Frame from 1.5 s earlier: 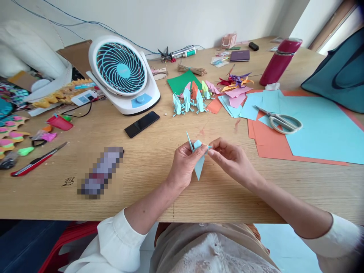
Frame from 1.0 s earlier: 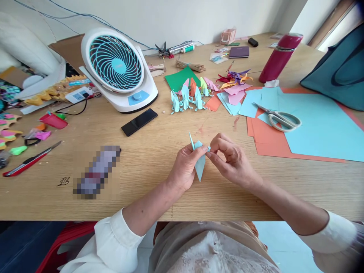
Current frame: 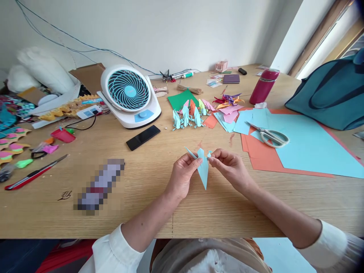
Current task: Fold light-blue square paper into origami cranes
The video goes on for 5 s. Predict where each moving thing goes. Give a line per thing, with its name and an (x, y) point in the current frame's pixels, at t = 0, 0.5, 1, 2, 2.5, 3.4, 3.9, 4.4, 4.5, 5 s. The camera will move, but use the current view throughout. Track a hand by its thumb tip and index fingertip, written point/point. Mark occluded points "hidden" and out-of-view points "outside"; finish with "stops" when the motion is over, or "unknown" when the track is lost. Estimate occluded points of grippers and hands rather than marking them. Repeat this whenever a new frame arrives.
light-blue origami crane: (202, 162) (206, 160) (206, 159) (207, 159) (211, 156) (210, 155) (212, 158) (214, 151) (212, 158) (207, 173)
left hand: (205, 159)/(202, 158) (207, 162)/(203, 159) (206, 160)/(201, 159) (207, 161)/(201, 159) (198, 157)/(198, 150) unknown
right hand: (209, 158)/(211, 163) (206, 163)/(211, 164) (207, 162)/(208, 164) (208, 160)/(204, 164) (210, 158)/(209, 165) (210, 158)/(211, 164) (210, 161)/(211, 165) (214, 159)/(216, 164) (213, 160)/(215, 166) (206, 175)/(212, 182)

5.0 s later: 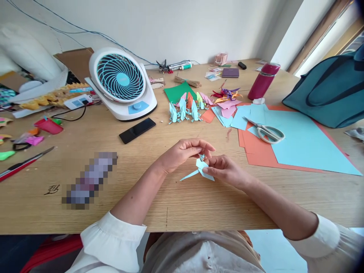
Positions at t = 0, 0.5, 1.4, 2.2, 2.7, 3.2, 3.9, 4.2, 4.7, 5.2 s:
light-blue origami crane: (202, 167) (203, 167) (202, 161) (199, 164) (202, 163) (213, 149) (207, 151) stops
left hand: (206, 150)/(216, 152) (206, 154)/(211, 151) (202, 146)/(200, 139) (206, 154)/(205, 152) (206, 152)/(203, 153) (204, 142)/(201, 142) (214, 149)/(213, 148) (212, 148)/(211, 148) (216, 152)/(213, 148) (215, 152)/(212, 151)
right hand: (202, 169)/(207, 176) (203, 169)/(209, 176) (203, 163)/(209, 171) (202, 167)/(207, 174) (203, 166)/(208, 173) (211, 150)/(213, 159) (208, 153)/(204, 160) (214, 148)/(212, 144) (216, 147)/(215, 148) (215, 148)/(216, 151)

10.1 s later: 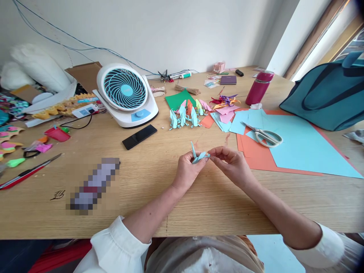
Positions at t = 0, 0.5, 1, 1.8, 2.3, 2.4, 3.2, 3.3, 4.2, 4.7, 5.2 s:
light-blue origami crane: (200, 157) (200, 158) (200, 158) (201, 157) (202, 158) (201, 158) (208, 156) (208, 156) (208, 155) (206, 155) (209, 156)

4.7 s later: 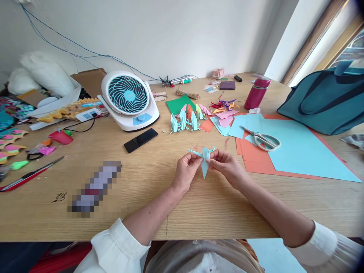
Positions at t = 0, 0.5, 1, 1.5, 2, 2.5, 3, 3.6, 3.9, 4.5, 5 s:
light-blue origami crane: (205, 159) (208, 160) (212, 160) (211, 165) (212, 164) (211, 163) stops
left hand: (206, 158)/(203, 160) (208, 159)/(204, 160) (204, 158)/(206, 156) (206, 168)/(211, 171) (207, 168)/(210, 170) (205, 166)/(207, 169) (206, 162)/(207, 165) (208, 161)/(206, 162) (209, 160)/(204, 161) (207, 159)/(204, 159) (205, 158)/(204, 157)
right hand: (206, 161)/(210, 160) (204, 162)/(207, 164) (209, 160)/(212, 166) (208, 167)/(215, 173) (208, 167)/(215, 171) (207, 166)/(216, 169) (208, 162)/(215, 167) stops

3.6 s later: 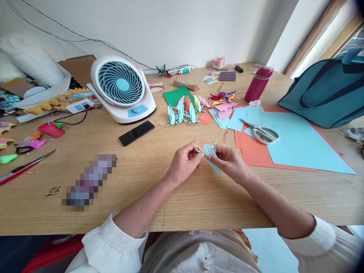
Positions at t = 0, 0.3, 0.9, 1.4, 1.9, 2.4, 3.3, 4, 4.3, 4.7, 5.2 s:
left hand: (206, 154)/(204, 155) (207, 153)/(202, 154) (204, 152)/(202, 152) (202, 151)/(202, 150) (205, 153)/(202, 153) (200, 150)/(199, 147) (203, 155)/(201, 158) (198, 156)/(208, 153) (197, 157)/(206, 153) (199, 155)/(206, 155) (201, 152)/(208, 153)

